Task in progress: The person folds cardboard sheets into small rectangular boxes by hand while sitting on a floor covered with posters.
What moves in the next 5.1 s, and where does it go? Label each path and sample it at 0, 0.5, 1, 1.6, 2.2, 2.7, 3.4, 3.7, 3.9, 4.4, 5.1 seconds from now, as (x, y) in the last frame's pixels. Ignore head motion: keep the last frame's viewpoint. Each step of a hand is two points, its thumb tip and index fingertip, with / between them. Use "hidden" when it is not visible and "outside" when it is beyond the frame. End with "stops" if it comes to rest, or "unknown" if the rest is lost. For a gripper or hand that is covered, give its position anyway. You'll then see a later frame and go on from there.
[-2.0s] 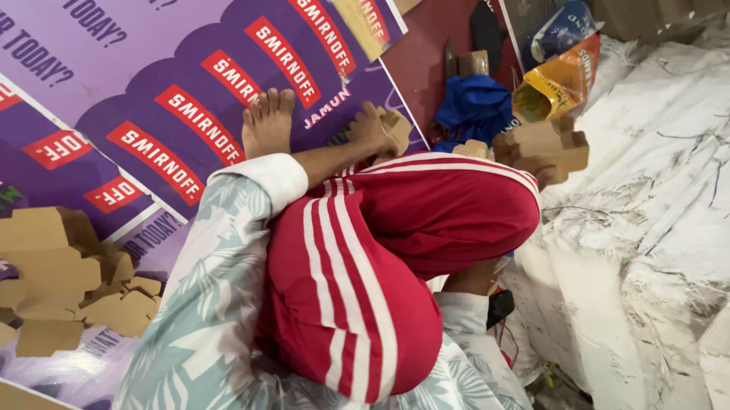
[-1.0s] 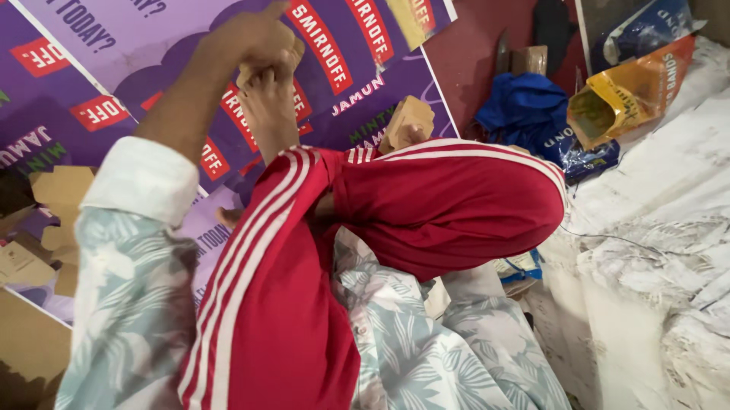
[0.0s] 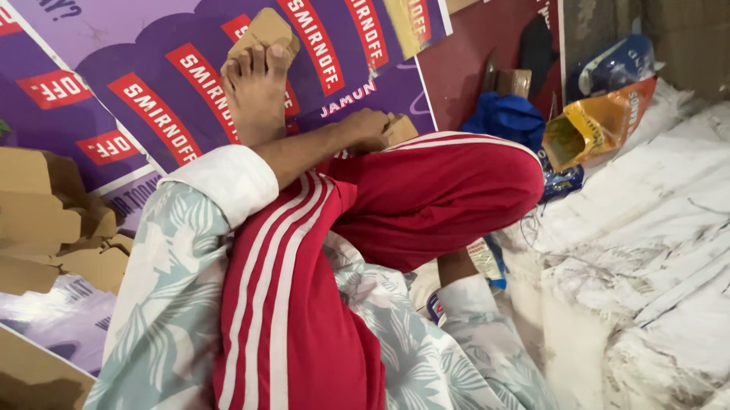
stack of flat brown cardboard box blanks: (265, 40) (265, 40) (212, 53) (220, 59) (173, 42) (200, 41) (317, 99) (345, 89) (333, 83) (279, 59) (290, 43)
thin bunch of brown cardboard box blanks: hidden hidden hidden hidden (226, 57) outside (496, 189) (490, 161) stops
left hand: (385, 139)/(379, 135) (364, 114)/(374, 111) (188, 53)/(176, 28) (194, 54)/(202, 37) (158, 36)/(145, 15) (178, 45)/(186, 17) (332, 106)/(333, 87) (344, 97)/(343, 70) (340, 105)/(328, 71) (292, 79)/(271, 36) (289, 60)/(268, 29)
right hand: (449, 159)/(454, 150) (530, 86)/(533, 78) (246, 46)/(229, 33) (248, 60)/(229, 35) (242, 59)/(208, 23) outside (514, 201)/(535, 200) (408, 152)/(426, 111) (351, 91)/(335, 58) (281, 89)/(277, 22) (307, 46)/(301, 21)

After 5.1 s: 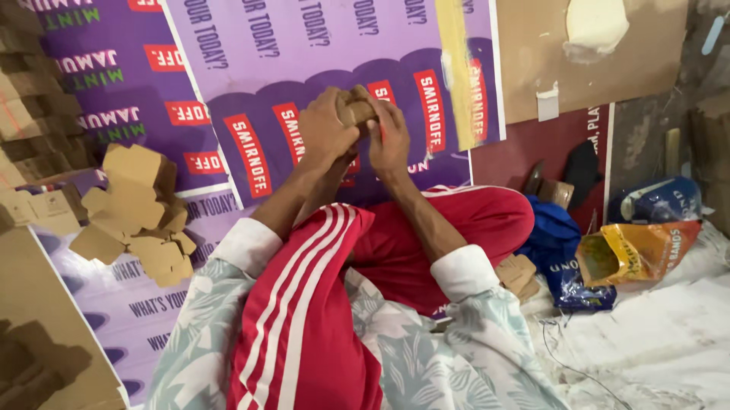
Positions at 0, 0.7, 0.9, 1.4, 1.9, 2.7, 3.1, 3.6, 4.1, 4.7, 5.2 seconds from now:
stack of flat brown cardboard box blanks: (357, 110) (351, 106) (349, 102) (341, 92) (342, 142) (348, 123) (353, 131) (346, 103) (345, 107) (332, 116) (350, 116)
left hand: (352, 126)/(343, 96) (345, 126)/(334, 85) (352, 122)/(337, 80) (327, 99)/(320, 79) (340, 122)/(354, 106) (357, 142)/(334, 115) (362, 143)/(339, 117) (354, 128)/(332, 80) (351, 124)/(336, 83) (321, 81)/(335, 88) (324, 71)/(341, 72)
right hand: (372, 119)/(374, 99) (370, 119)/(376, 98) (356, 136)/(382, 101) (371, 118)/(389, 79) (345, 154)/(354, 120) (364, 117)/(369, 111) (374, 121)/(381, 125) (347, 132)/(374, 94) (351, 144)/(375, 109) (335, 84)/(340, 52) (375, 96)/(360, 94)

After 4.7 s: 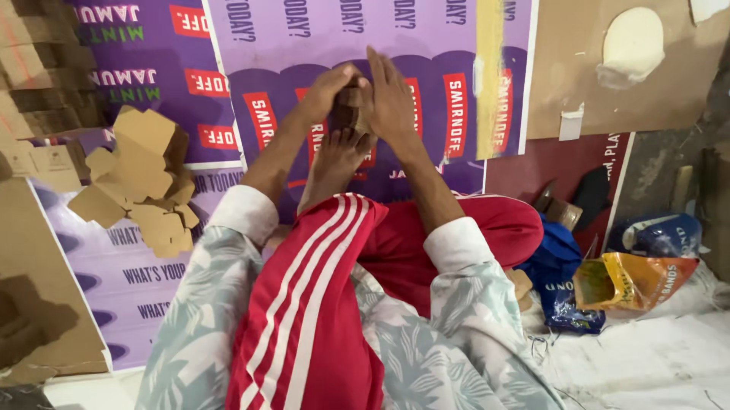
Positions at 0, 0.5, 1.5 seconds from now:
stack of flat brown cardboard box blanks: (352, 108) (370, 111) (385, 103)
left hand: (347, 72)/(358, 81) (350, 62)/(366, 66) (371, 108)/(373, 82)
right hand: (363, 76)/(370, 46) (399, 94)/(383, 90) (421, 81)/(403, 69)

